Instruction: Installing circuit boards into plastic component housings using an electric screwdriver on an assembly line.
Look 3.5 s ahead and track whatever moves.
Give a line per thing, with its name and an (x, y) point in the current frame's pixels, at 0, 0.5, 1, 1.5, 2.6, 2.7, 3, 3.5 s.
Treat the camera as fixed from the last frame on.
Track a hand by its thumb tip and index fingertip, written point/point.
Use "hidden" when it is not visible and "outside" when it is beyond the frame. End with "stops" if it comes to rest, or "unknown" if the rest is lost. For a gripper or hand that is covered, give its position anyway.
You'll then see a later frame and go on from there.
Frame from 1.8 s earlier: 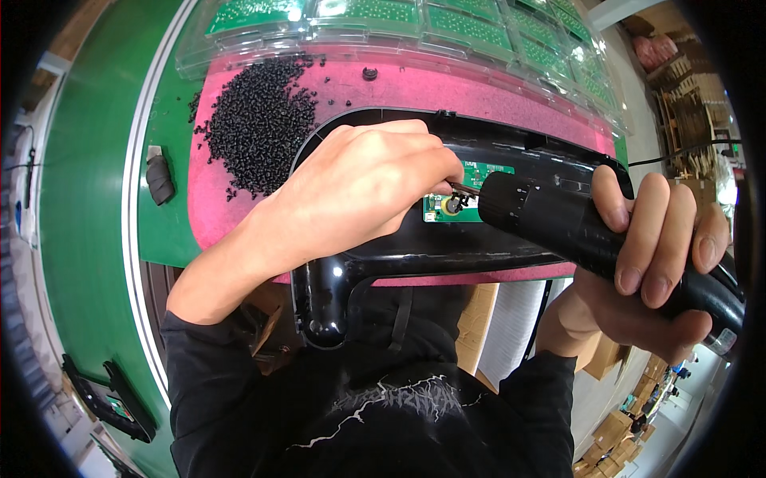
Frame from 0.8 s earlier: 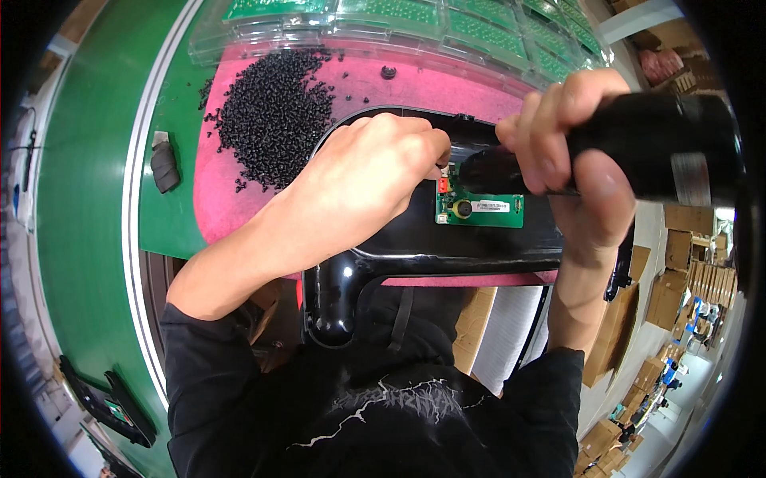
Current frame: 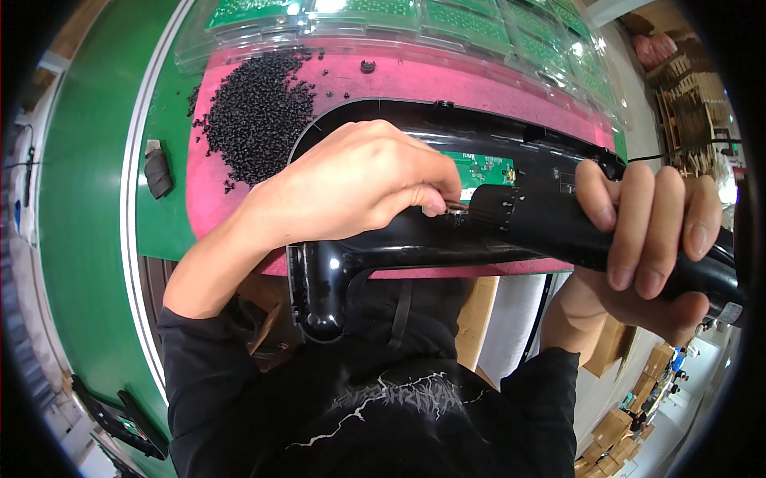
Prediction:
black electric screwdriver: (598, 233) (589, 249) (580, 249) (578, 250) (635, 232) (635, 231) (628, 224) (624, 187)
left hand: (436, 200)/(442, 185) (447, 172)/(423, 168) (440, 174)/(429, 158) (424, 203)/(428, 182) (409, 156)/(396, 105) (398, 136)/(387, 98) (379, 106)/(396, 77) (392, 131)/(408, 99)
right hand: (681, 349)/(698, 251) (608, 350)/(622, 236) (555, 373)/(582, 243) (645, 354)/(658, 250) (683, 247)/(670, 192) (681, 241)/(668, 185) (661, 240)/(643, 189) (679, 172)/(648, 134)

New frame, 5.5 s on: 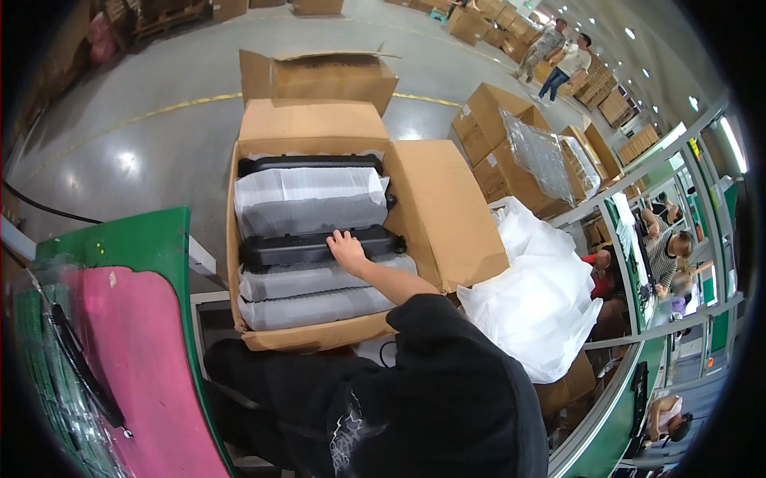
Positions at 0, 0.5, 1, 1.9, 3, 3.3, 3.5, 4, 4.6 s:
black plastic housing: (318, 249) (312, 181) (244, 124) (195, 395) (216, 409) stops
green circuit board: hidden hidden hidden (53, 361) outside outside outside outside outside
right hand: (341, 255)/(334, 240) (336, 172)/(324, 157) (317, 31)/(294, 23) (60, 359)/(47, 353) (193, 461)/(141, 444) (191, 440)/(155, 435) (185, 436)/(151, 433) unknown

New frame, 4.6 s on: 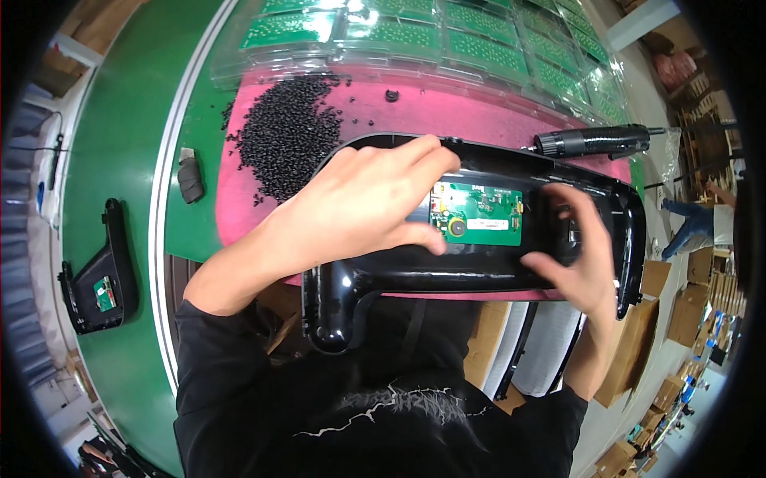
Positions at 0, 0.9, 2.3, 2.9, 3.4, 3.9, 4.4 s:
black electric screwdriver: (592, 141) (616, 133) (615, 151) (591, 129) (581, 168) (566, 145) (558, 134)
green circuit board: (478, 214) (478, 214) (478, 183) (475, 190) (465, 196) stops
left hand: (434, 240)/(444, 169) (390, 77)/(387, 75) (443, 153)/(448, 147) (445, 194)/(429, 175) (444, 191)/(440, 161) (428, 172)/(427, 145) (434, 173)/(441, 137)
right hand: (533, 257)/(553, 191) (680, 124)/(642, 85) (643, 143)/(611, 111) (618, 122)/(574, 99) (703, 205)/(670, 150) (701, 176)/(658, 121) (703, 186)/(650, 105)

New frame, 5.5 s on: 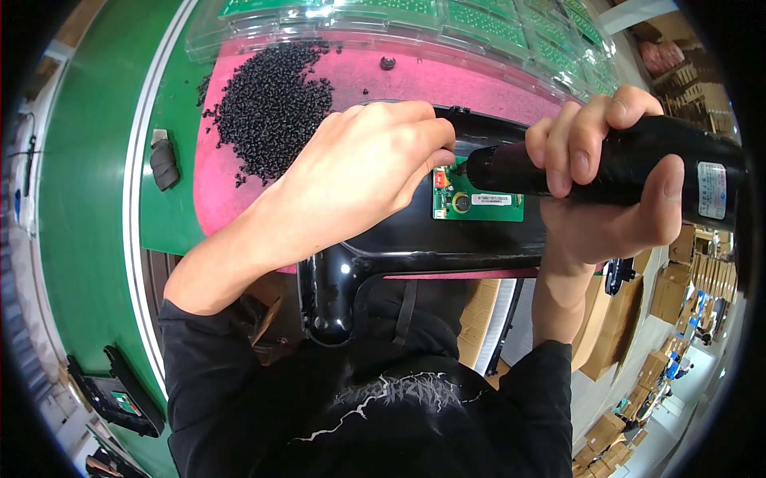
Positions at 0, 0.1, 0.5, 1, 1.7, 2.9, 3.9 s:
black electric screwdriver: (604, 165) (604, 161) (599, 151) (615, 238) (605, 265) (623, 303) (630, 260)
left hand: (433, 156)/(432, 143) (432, 159)/(431, 147) (426, 162)/(425, 150) (446, 185)/(452, 169) (457, 156)/(437, 155) (468, 250)/(481, 218) (425, 235)/(462, 183)
right hand: (688, 172)/(611, 100) (687, 166)/(602, 95) (641, 195)/(539, 94) (710, 365)/(718, 252) (636, 416)/(628, 266) (673, 429)/(699, 335) (671, 351)/(663, 246)

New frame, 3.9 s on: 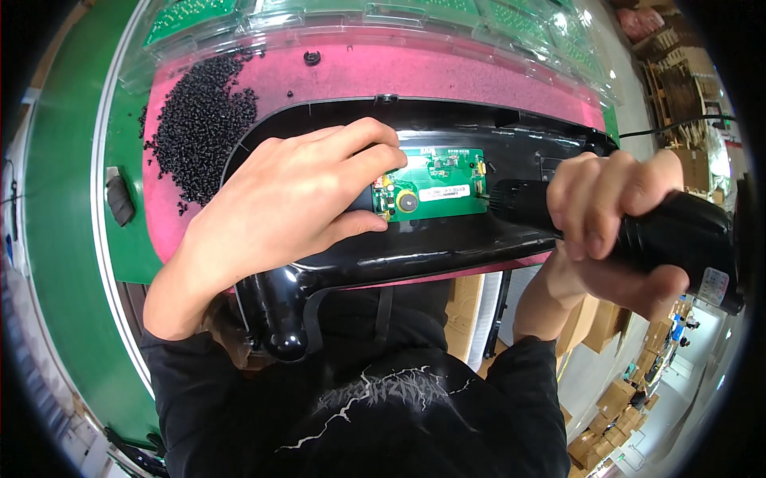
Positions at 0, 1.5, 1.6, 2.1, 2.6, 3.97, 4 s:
black electric screwdriver: (610, 221) (574, 96) stops
black plastic housing: (437, 227) (470, 160) (461, 146) (455, 157) hidden (60, 327) (60, 327)
black plastic housing: hidden (585, 385) (585, 385) (585, 385) (585, 385) (518, 288) (517, 284)
green circuit board: (431, 184) (397, 139) (383, 127) (342, 148) hidden (67, 331) (67, 331)
left hand: (366, 225)/(394, 161) (335, 89)/(340, 57) (331, 86)/(325, 53) (213, 117)/(220, 83) (13, 273)/(10, 244) (400, 248)/(411, 237) (396, 242)/(405, 230)
right hand: (677, 331)/(648, 193) outside outside (530, 327)/(551, 325) (475, 296)/(493, 291) (497, 286)/(501, 289) (497, 287)/(500, 290)

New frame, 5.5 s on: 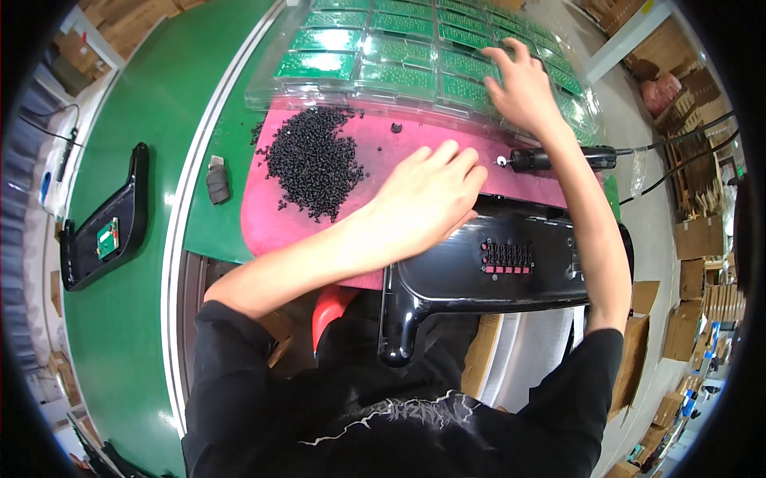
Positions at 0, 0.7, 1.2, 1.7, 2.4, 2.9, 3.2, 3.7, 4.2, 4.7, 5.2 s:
black electric screwdriver: (563, 159) (563, 159) (563, 159) (563, 159) (563, 159) (563, 159) (563, 159) (563, 159) (536, 128) (555, 146) (530, 187)
black plastic housing: (509, 257) (452, 270) (452, 270) (452, 270) (452, 270) (452, 270) (452, 270) (454, 241) (446, 232) stops
green circuit board: hidden (474, 34) (500, 170) (495, 208) (455, 223) (446, 212) stops
left hand: (467, 207)/(466, 188) (450, 165)/(448, 146) (429, 173)/(465, 117) (427, 223)/(456, 152) (403, 242)/(419, 194) (392, 230)/(411, 181) (394, 234)/(414, 185) (392, 134)/(387, 122) (322, 140)/(326, 132) (345, 110)/(345, 105) (425, 191)/(433, 176)
right hand: (488, 81)/(491, 53) (479, 52)/(481, 29) (545, 169)/(540, 148) (522, 271)/(558, 199) (490, 258)/(506, 221) (487, 251)/(498, 208) (487, 252)/(500, 213) (554, 209)/(575, 174) (566, 101)/(579, 95) (652, 151)/(596, 112) (655, 267)/(636, 200)

